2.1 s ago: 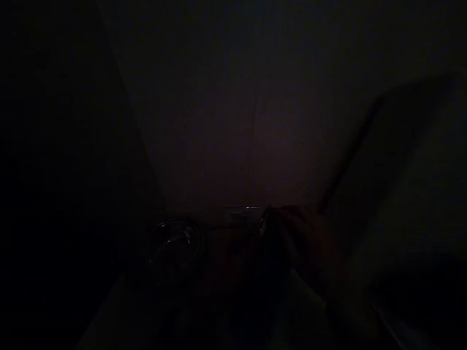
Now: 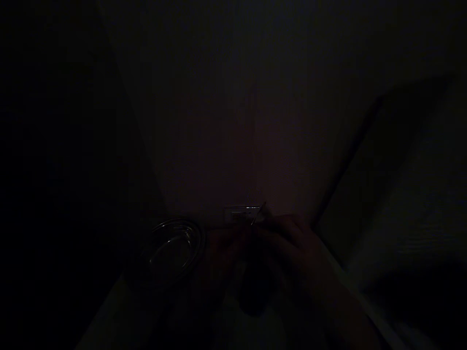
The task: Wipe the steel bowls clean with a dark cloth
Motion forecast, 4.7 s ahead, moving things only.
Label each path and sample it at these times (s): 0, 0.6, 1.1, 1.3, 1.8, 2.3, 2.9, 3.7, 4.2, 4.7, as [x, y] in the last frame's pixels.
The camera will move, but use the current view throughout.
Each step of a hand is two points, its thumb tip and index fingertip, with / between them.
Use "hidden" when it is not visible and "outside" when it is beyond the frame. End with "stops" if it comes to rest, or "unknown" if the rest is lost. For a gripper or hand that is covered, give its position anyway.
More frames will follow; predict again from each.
small steel bowl: [260, 219] [257, 230] [259, 232] [258, 232] [255, 218] [260, 225] [261, 227] [258, 226] [262, 228] [260, 212]
dark cloth: [256, 274] [256, 285] [259, 282] [264, 282] [253, 276] [261, 279] [259, 280] [259, 285] [258, 279] [257, 268]
left hand: [255, 226]/[259, 230] [257, 232]/[262, 232] [258, 234]/[266, 229] [256, 233]/[262, 226] [253, 226]/[255, 218] [260, 234]/[267, 229] [260, 234]/[268, 234] [255, 230]/[263, 229] [260, 235]/[266, 233] [247, 219]/[254, 224]
right hand: [263, 241]/[251, 228] [270, 232]/[259, 220] [276, 224]/[265, 214] [273, 227]/[263, 216] [262, 238]/[252, 223] [273, 225]/[266, 214] [274, 223]/[267, 214] [268, 232]/[257, 221] [274, 224]/[269, 215] [255, 244]/[245, 233]

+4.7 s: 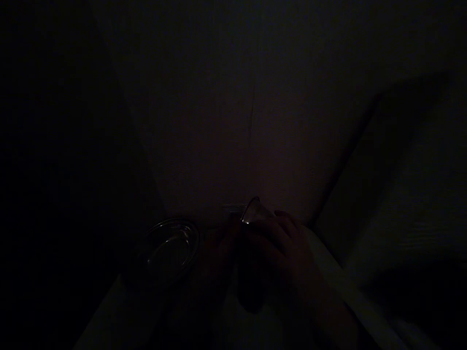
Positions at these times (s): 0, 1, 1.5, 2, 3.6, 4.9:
small steel bowl: [255, 213] [256, 231] [255, 220] [254, 210] [259, 216] hidden
dark cloth: [252, 268] [254, 281] [254, 266] [250, 266] [250, 278] [244, 269]
left hand: [243, 220]/[250, 225] [248, 234]/[257, 237] unknown
right hand: [251, 245]/[241, 233] [270, 222]/[267, 215] [250, 248]/[238, 240] [257, 243]/[249, 236] [264, 233]/[257, 222] [257, 238]/[249, 228]

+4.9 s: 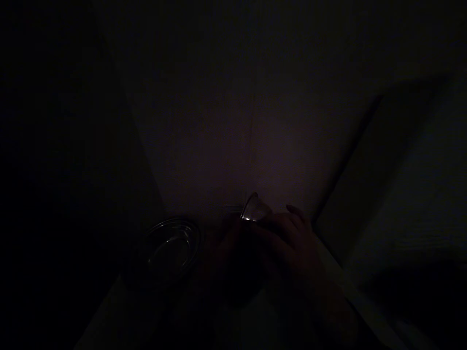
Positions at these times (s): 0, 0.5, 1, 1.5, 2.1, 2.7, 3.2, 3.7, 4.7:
dark cloth: [247, 266] [251, 258] [251, 260] [247, 266] [247, 271] [249, 261] [252, 264] [255, 274] [252, 264]
right hand: [260, 236]/[251, 226] [255, 241]/[245, 232] [255, 244]/[246, 240] [262, 243]/[251, 239] [265, 238]/[258, 228] [262, 241]/[253, 230] [260, 237]/[253, 217] [265, 232]/[254, 216] [262, 237]/[253, 221]

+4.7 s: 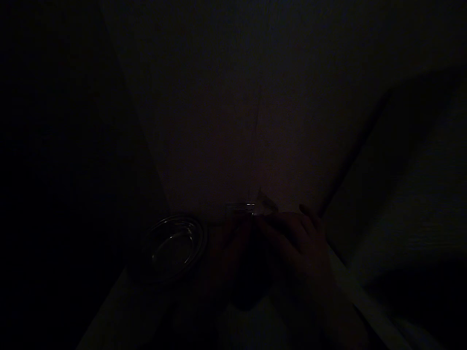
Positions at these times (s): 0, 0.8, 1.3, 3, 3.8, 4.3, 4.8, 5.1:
small steel bowl: [264, 206] [258, 211] [260, 207] [257, 212] [256, 209] [254, 208] [255, 203] [260, 205]
dark cloth: [255, 263] [258, 277] [252, 274] [251, 278] [251, 273] [254, 270] [254, 263] [250, 274]
left hand: [255, 220]/[257, 217] [256, 221]/[255, 219] [252, 219]/[255, 218] [245, 217]/[250, 221] [245, 218]/[248, 217] [243, 214]/[245, 214] [240, 209]/[245, 210] [253, 220]/[256, 221]
right hand: [266, 236]/[256, 220] [268, 228]/[259, 210] [269, 231]/[259, 215] [267, 233]/[259, 219] [266, 234]/[259, 221] [261, 243]/[250, 230] [263, 245]/[251, 236] [272, 233]/[265, 220]

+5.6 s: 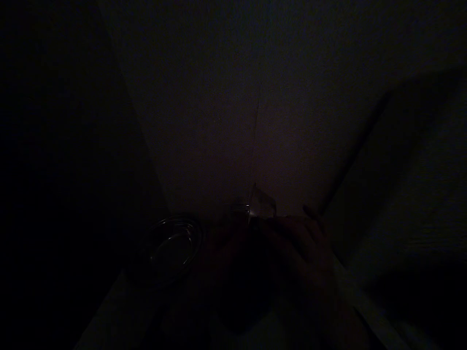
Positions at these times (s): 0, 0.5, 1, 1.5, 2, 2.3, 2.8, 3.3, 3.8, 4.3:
dark cloth: [250, 273] [249, 269] [252, 274] [251, 276] [247, 274] [250, 272] [250, 274] [250, 277] [254, 282] [252, 281]
left hand: [251, 219]/[253, 222] [247, 218]/[249, 222] [254, 226]/[260, 226] [251, 226]/[256, 227] [239, 219]/[242, 218] [233, 212]/[238, 212] [244, 218]/[251, 217] [257, 229]/[266, 227] [259, 238]/[268, 235] [258, 237]/[268, 234]
right hand: [266, 238]/[259, 224] [262, 243]/[252, 231] [270, 237]/[263, 223] [275, 231]/[270, 218] [269, 243]/[257, 231] [264, 245]/[252, 236] [272, 238]/[264, 225] [273, 234]/[267, 221] stops

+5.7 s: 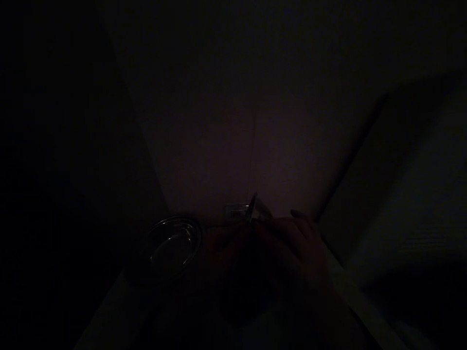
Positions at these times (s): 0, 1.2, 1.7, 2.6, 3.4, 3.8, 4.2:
small steel bowl: [258, 210] [262, 219] [262, 226] [261, 227] [259, 217] stops
dark cloth: [247, 275] [252, 280] [256, 285] [256, 284] [244, 277] [252, 282] [257, 271]
left hand: [251, 226]/[256, 228] [254, 230]/[259, 232] [255, 234]/[263, 235] [254, 236]/[262, 237] [250, 227]/[253, 233] [249, 228]/[251, 224] [245, 213]/[247, 210]
right hand: [264, 239]/[255, 226] [279, 225]/[273, 214] [274, 230]/[268, 217] [273, 231]/[264, 219] [267, 238]/[256, 225] [263, 241]/[253, 229] [255, 252]/[243, 246]

